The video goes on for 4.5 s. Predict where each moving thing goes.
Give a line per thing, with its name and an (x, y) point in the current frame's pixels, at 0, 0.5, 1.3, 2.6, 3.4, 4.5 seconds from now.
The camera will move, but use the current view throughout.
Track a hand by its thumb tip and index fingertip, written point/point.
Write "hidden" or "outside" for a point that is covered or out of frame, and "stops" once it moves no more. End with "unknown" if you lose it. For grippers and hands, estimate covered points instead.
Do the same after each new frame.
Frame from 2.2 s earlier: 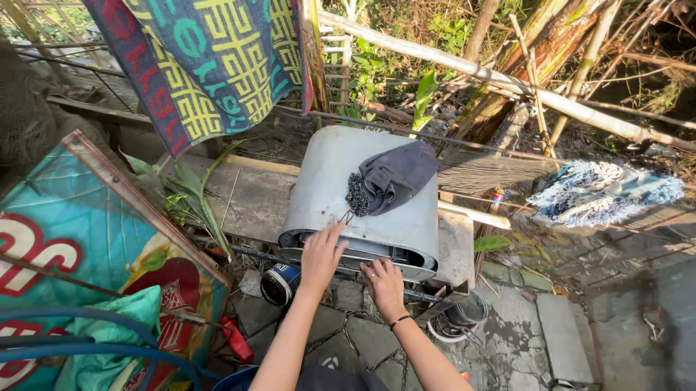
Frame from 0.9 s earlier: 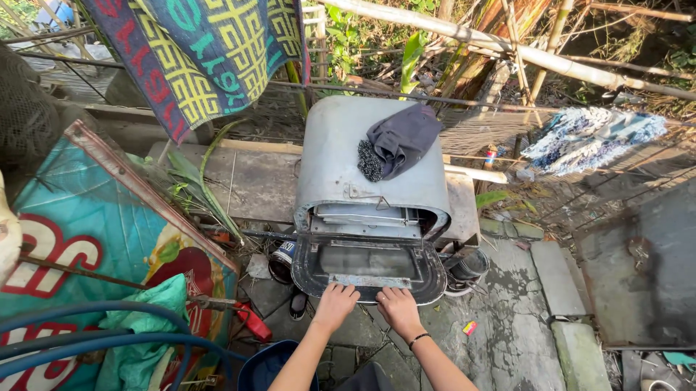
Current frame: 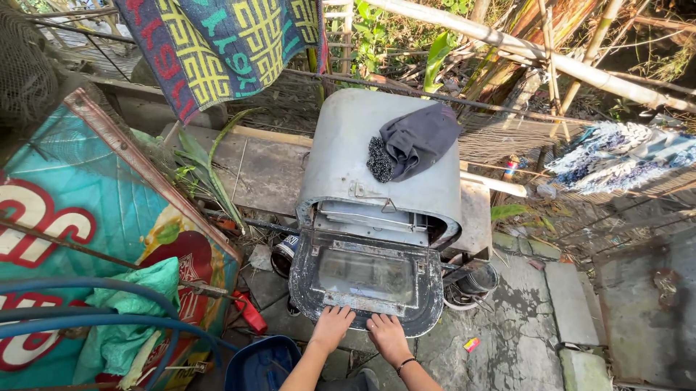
metal baking tray with small orange stains: (368, 215) (368, 215) (368, 212) (368, 248) (395, 305) (471, 165)
left hand: (341, 330)/(350, 316) (343, 289)/(346, 278) (345, 224)/(350, 213) (324, 259)/(312, 243) (336, 324)/(327, 314) (395, 173)/(393, 162)
right hand: (369, 333)/(369, 326) (377, 291)/(380, 287) (406, 232)/(415, 221) (423, 291)/(420, 288) (455, 364)/(453, 357) (515, 234)/(511, 233)

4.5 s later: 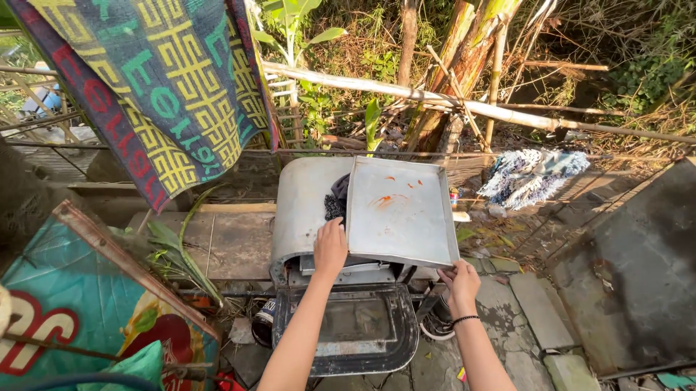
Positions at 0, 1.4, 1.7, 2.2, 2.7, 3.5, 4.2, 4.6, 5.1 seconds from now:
metal baking tray with small orange stains: (401, 211) (351, 197) (348, 195) (357, 200) stops
bent metal baking tray with faint stains: (346, 264) (346, 264) (346, 264) (346, 264) (346, 264) (346, 264) (332, 280) (332, 289) (329, 315)
dark grey cloth: (341, 190) (278, 213) (279, 223) (287, 220) (290, 218) (292, 228) stops
steel wool scrubber: (333, 206) (240, 213) (248, 222) (287, 226) (286, 224) (282, 234) stops
left hand: (343, 229)/(340, 219) (251, 207)/(242, 206) (259, 218)/(251, 216) (303, 233)/(289, 215) (307, 235)/(300, 212) (319, 296)/(314, 282) (312, 297)/(314, 290) (307, 314)/(311, 308) (310, 371)/(311, 369)
right hand: (457, 261)/(454, 260) (400, 229)/(399, 230) (395, 227)/(397, 226) (368, 272)/(368, 267) (366, 276)/(363, 272) (366, 282)/(365, 270) (371, 291)/(371, 272) (372, 306)/(374, 300) (381, 356)/(383, 347)

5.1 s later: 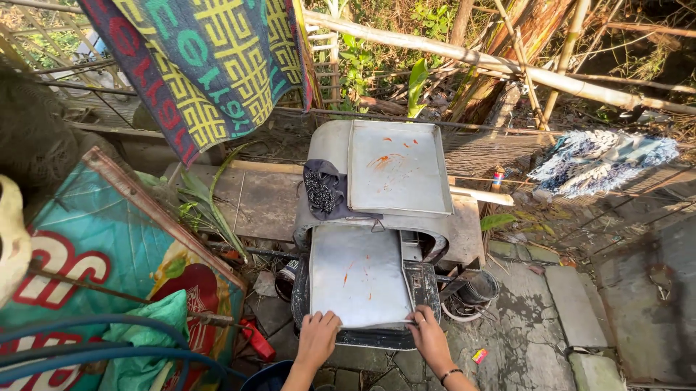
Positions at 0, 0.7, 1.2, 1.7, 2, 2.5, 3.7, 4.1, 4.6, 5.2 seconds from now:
bent metal baking tray with faint stains: (359, 276) (306, 311) (299, 260) (393, 150) (411, 144) (406, 159) stops
metal baking tray with heavy orange streaks: hidden (382, 239) (382, 239) (382, 239) (382, 239) (382, 239) (368, 243) (362, 250) (361, 268) (345, 306)
left hand: (336, 325)/(337, 324) (296, 387)/(292, 381) (290, 351)/(283, 346) (364, 212)/(364, 207) (385, 189)/(385, 184) (384, 200)/(384, 195) (351, 257)/(353, 247) (338, 274)/(342, 266) (332, 293)/(334, 289) (322, 363)/(319, 358)
right hand: (407, 324)/(410, 316) (381, 342)/(380, 330) (385, 305)/(383, 293) (448, 215)/(453, 205) (456, 198)/(461, 190) (451, 207)/(455, 199) (403, 263)/(398, 244) (401, 270)/(403, 256) (401, 308)/(401, 303) (409, 355)/(407, 348)

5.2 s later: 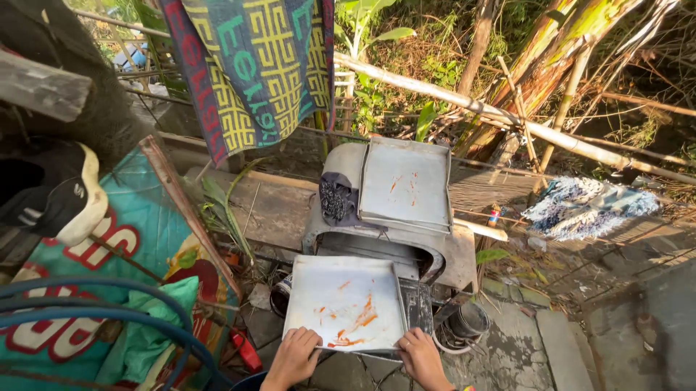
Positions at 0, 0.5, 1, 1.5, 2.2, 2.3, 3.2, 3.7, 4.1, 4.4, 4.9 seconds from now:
metal baking tray with heavy orange streaks: (345, 304) (319, 264) (393, 193) (409, 185) stops
thin wire oven rack: hidden hidden hidden hidden hidden hidden (375, 262) (375, 265) (378, 264) (376, 272) (374, 291)
left hand: (319, 355)/(317, 349) (298, 343)/(295, 338) (366, 237)/(364, 231) (384, 211)/(383, 204) (382, 229)/(380, 226) (381, 264)/(381, 258) (346, 267)/(347, 258) (346, 263)/(348, 257) (346, 263)/(347, 256) (345, 286)/(344, 274) (345, 310)/(344, 293)
right hand: (401, 359)/(399, 351) (393, 320)/(390, 313) (448, 248)/(446, 242) (453, 227)/(453, 221) (440, 240)/(441, 232) (425, 260)/(423, 252) (402, 277)/(406, 268) (411, 276)/(404, 267) (411, 276)/(405, 268) (410, 297)/(406, 290) (409, 324)/(407, 318)

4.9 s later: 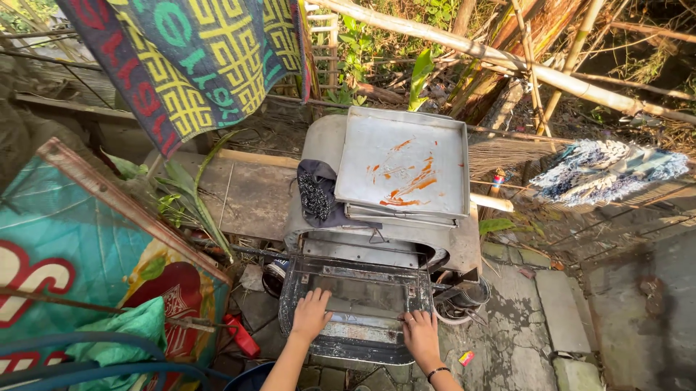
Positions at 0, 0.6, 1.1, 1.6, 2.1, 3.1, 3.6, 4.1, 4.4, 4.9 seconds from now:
thin wire oven rack: (362, 288) (360, 304) (373, 302) (385, 303) (420, 297) outside (473, 283) (327, 252) (267, 262) (226, 252)
left hand: (331, 313)/(329, 293) (339, 324)/(334, 319) (346, 322)/(339, 314) (356, 314)/(352, 306) (393, 283)/(384, 273) (472, 240)/(489, 216) (449, 285)/(440, 262) (306, 253)/(303, 251) (263, 245)/(238, 250) (242, 248)/(220, 245)
right hand: (403, 323)/(400, 317) (414, 332)/(412, 325) (432, 329)/(429, 320) (461, 323)/(458, 315) (503, 319)/(501, 304) (695, 336)/(685, 324) (523, 296)/(514, 281) (370, 230)/(366, 227) (321, 207)/(320, 200) (313, 201)/(318, 184)

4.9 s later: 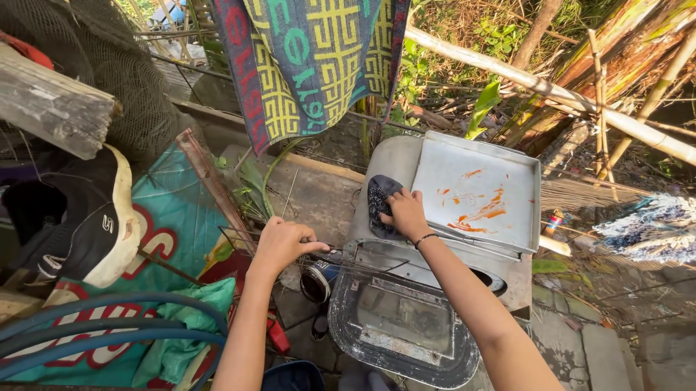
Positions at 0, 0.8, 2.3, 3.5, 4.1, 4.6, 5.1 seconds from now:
thin wire oven rack: (313, 252) (355, 257) (554, 325) (520, 327) (513, 325) (593, 365) (613, 376)
steel wool scrubber: (381, 204) (428, 253) (577, 332) (549, 334) (553, 338) (651, 372) (592, 359)
left hand: (328, 251)/(308, 245) (364, 251)/(345, 252) (546, 327)/(531, 319) (546, 336)/(531, 327) (542, 337)/(532, 328) (525, 353)/(515, 348) (558, 358)/(549, 352)
right hand: (380, 218)/(388, 203) (428, 272)/(443, 231) (569, 340)/(585, 324) (545, 344)/(561, 329) (552, 347)/(564, 333) (648, 380)/(661, 370) (587, 372)/(602, 357)

